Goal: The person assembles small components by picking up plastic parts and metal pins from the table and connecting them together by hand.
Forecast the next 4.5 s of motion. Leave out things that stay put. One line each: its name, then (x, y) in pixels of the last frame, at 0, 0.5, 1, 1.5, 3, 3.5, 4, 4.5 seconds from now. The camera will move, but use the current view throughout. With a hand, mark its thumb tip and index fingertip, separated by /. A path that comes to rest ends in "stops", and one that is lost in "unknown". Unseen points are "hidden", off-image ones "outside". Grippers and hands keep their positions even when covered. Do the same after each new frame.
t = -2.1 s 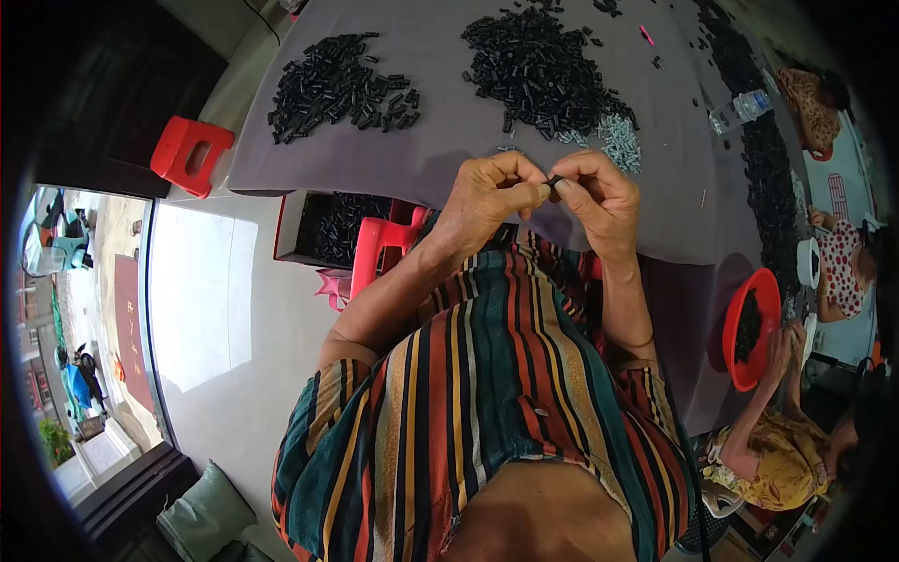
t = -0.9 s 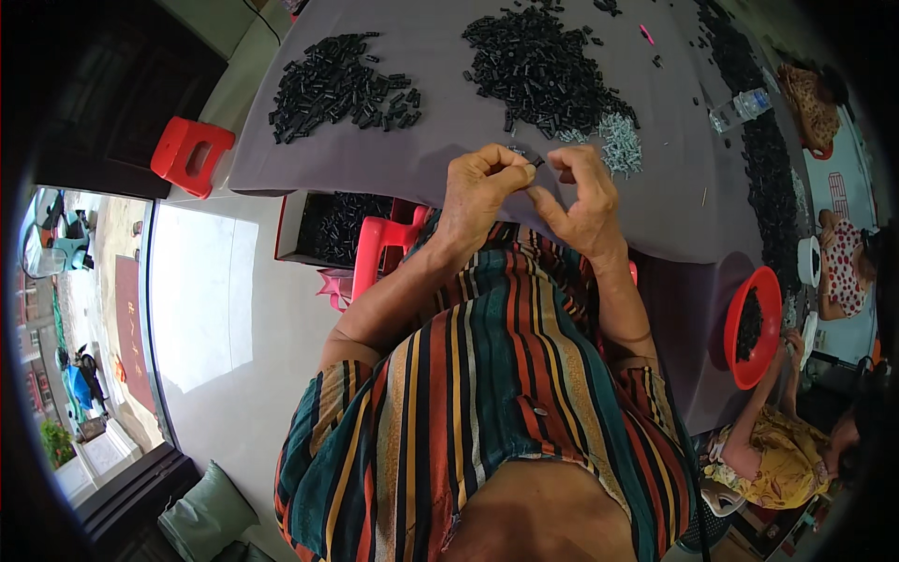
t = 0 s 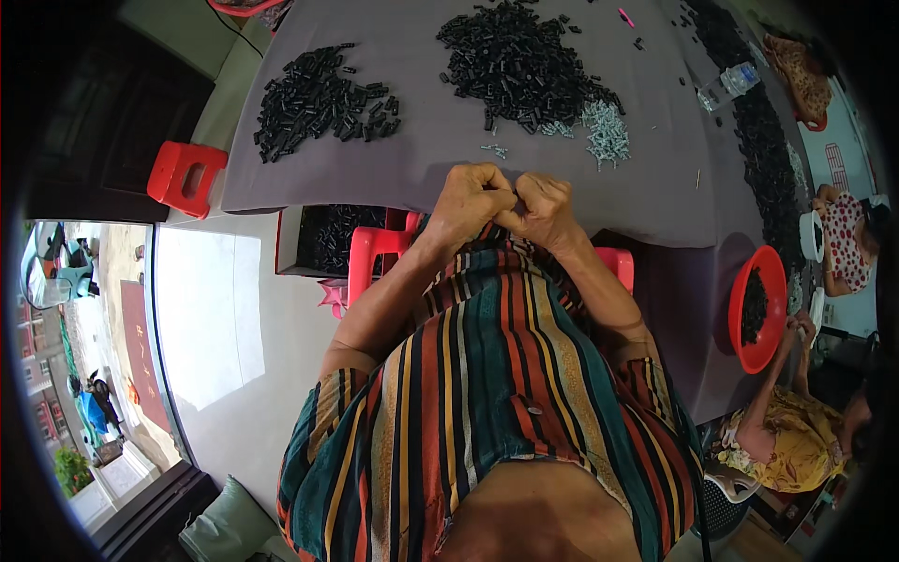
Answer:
small black plastic clip: (517, 204) (494, 165) hidden hidden hidden hidden hidden hidden
small black plastic part: hidden hidden hidden hidden (519, 167) (521, 160) (535, 172) (546, 188)
left hand: (507, 197)/(507, 197) (483, 172)/(479, 175) (359, 126)/(354, 125) (473, 125)/(462, 119) (522, 170)/(519, 162) (527, 162)/(527, 153) (536, 175)/(535, 168) (544, 188)/(544, 187)
right hand: (495, 196)/(525, 200) (492, 184)/(514, 183) (493, 128)/(500, 123) (541, 129)/(544, 129) (533, 163)/(535, 153) (550, 153)/(549, 148) (550, 165)/(551, 157) (565, 152)/(556, 146)

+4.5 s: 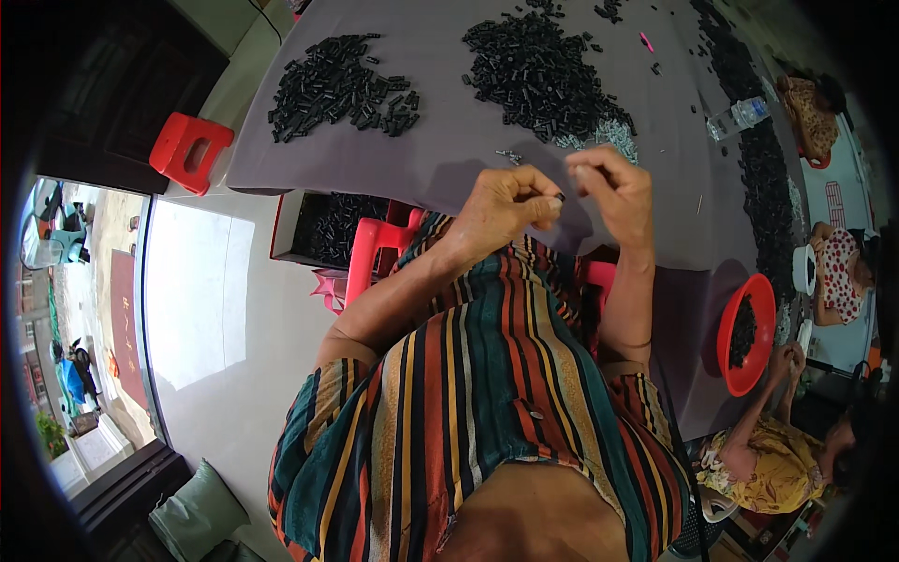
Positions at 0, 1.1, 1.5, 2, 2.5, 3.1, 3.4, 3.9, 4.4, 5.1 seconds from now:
small black plastic part: (559, 198) (572, 229) (571, 231) (570, 224) (549, 202) (544, 175) (551, 182) stops
small black plastic part: hidden hidden hidden hidden (568, 117) (572, 160) (566, 173) (563, 179) (557, 182) hidden
left hand: (557, 197)/(557, 197) (568, 230)/(565, 229) (567, 233)/(566, 233) (563, 226)/(563, 225) (548, 205)/(545, 203) (545, 176)/(543, 176) (551, 182)/(552, 182) stops
right hand: (580, 166)/(572, 158) (551, 132)/(545, 118) (551, 122)/(546, 113) (528, 105)/(530, 100) (574, 108)/(574, 108) (579, 157)/(579, 148) (575, 171)/(579, 162) (571, 176)/(577, 169) (563, 177)/(568, 177) (562, 189)/(569, 165)

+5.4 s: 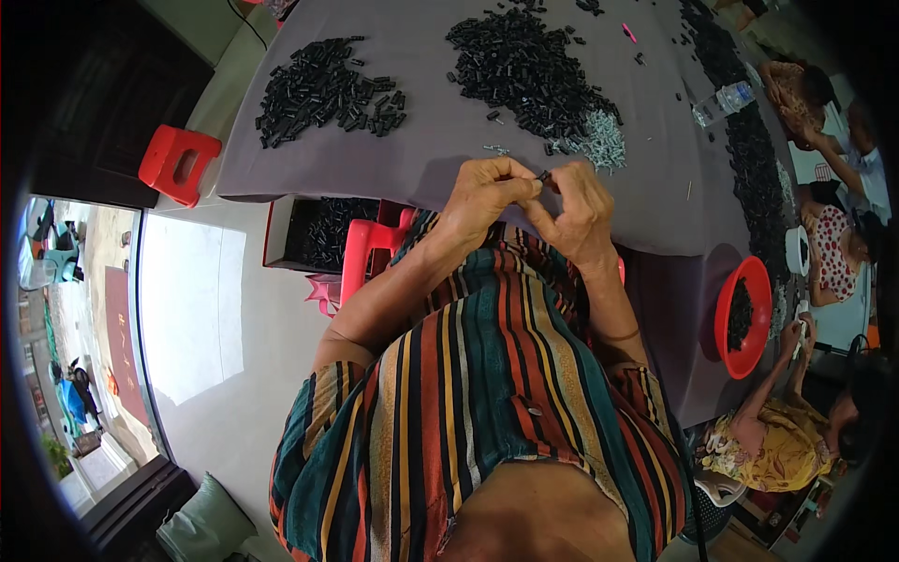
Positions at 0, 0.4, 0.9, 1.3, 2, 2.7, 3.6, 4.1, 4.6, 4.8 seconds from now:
small black plastic part: (542, 177) (538, 201) (494, 161) (461, 134) hidden hidden hidden hidden hidden hidden
left hand: (534, 180)/(538, 183) (528, 199)/(529, 200) (518, 210)/(515, 210) (455, 138)/(452, 136) (375, 120)/(369, 114) (487, 114)/(484, 107) (507, 155)/(501, 153) (511, 161)/(508, 157) stops
right hand: (529, 188)/(553, 178) (521, 199)/(552, 202) (502, 211)/(533, 216) (563, 161)/(569, 161) (579, 143)/(583, 140) (583, 143)/(582, 137) (576, 153)/(580, 149) (583, 144)/(585, 139) (588, 142)/(588, 142) (589, 143)/(590, 145)

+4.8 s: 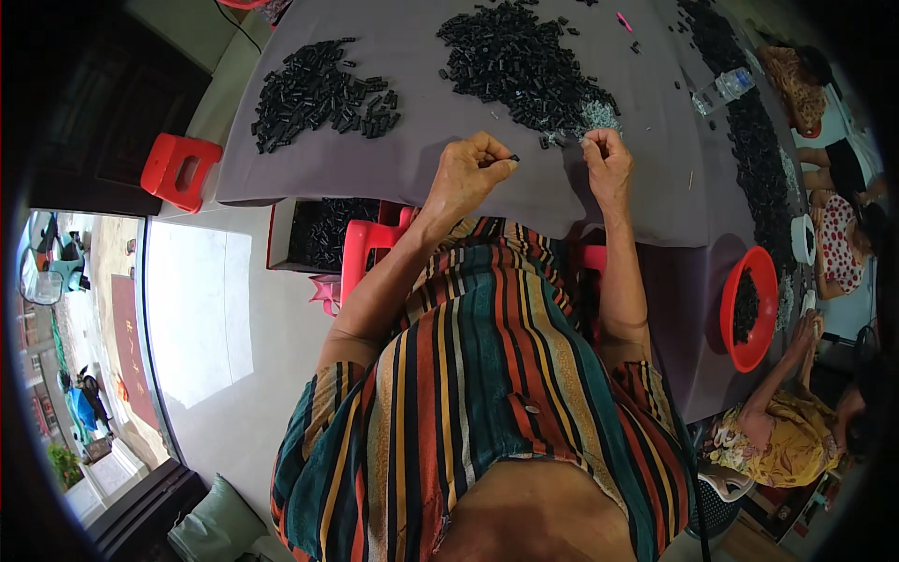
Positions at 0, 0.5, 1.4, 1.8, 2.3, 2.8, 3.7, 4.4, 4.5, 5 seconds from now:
small black plastic part: (513, 157) (519, 150) (559, 141) (552, 136) (549, 139) (543, 131) (537, 166) stops
small metal pin: (580, 140) (569, 143) (565, 142) (559, 137) (557, 143) (571, 140) (543, 165) (553, 158) (549, 161) (538, 166)
left hand: (510, 161)/(505, 158) (520, 157)/(515, 153) (561, 142)/(552, 134) (553, 135)/(544, 134) (548, 140)/(538, 138) (540, 134)/(532, 127) (542, 171)/(541, 165) (542, 168)/(543, 161) (542, 168)/(543, 164) (536, 169)/(537, 167)
right hand: (586, 135)/(587, 136) (578, 134)/(577, 137) (571, 135)/(568, 140) (562, 136)/(562, 149) (562, 139)/(561, 148) (579, 136)/(575, 141) (556, 159)/(556, 153) (559, 156)/(559, 151) (557, 158)/(558, 152) (553, 172)/(548, 161)

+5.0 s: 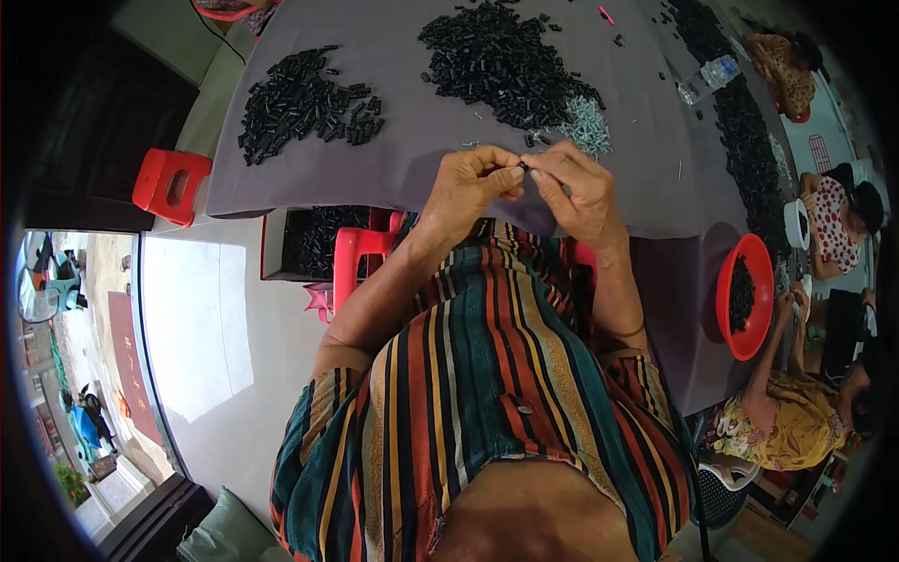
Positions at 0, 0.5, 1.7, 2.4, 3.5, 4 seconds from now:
small black plastic part: (523, 167) (480, 128) (472, 125) (486, 132) (488, 130) (495, 138)
left hand: (520, 168)/(522, 165) (475, 131)/(482, 128) (465, 128)/(474, 126) (477, 130)/(486, 131) (483, 131)/(486, 130) (491, 140)/(494, 138)
right hand: (538, 170)/(532, 159) (575, 136)/(573, 129) (517, 118)/(519, 110) (548, 115)/(547, 110) (515, 119)/(514, 116) (533, 116)/(532, 116)

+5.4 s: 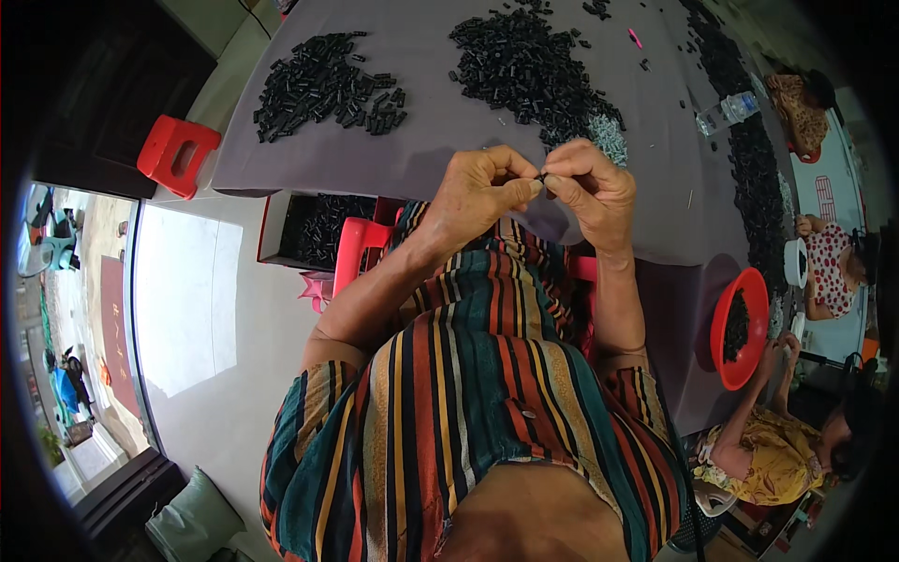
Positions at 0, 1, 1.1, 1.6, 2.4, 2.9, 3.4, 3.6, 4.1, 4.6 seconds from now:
small black plastic part: (541, 178) hidden hidden (518, 180) hidden hidden hidden hidden hidden hidden
left hand: (539, 183)/(538, 181) (515, 175)/(512, 181) (514, 175)/(509, 182) (506, 178)/(507, 182) (374, 88)/(368, 88) (684, 498)/(701, 493) outside (507, 532)/outside (465, 426)/(502, 432) (520, 144)/(526, 136)
right hand: (550, 175)/(552, 171) (499, 178)/(521, 181) (498, 179)/(520, 179) (495, 181)/(519, 176) (509, 158)/(522, 152) (501, 163)/(504, 164) (491, 175)/(497, 175) (497, 173)/(503, 173) (553, 143)/(557, 143) (576, 156)/(577, 150)

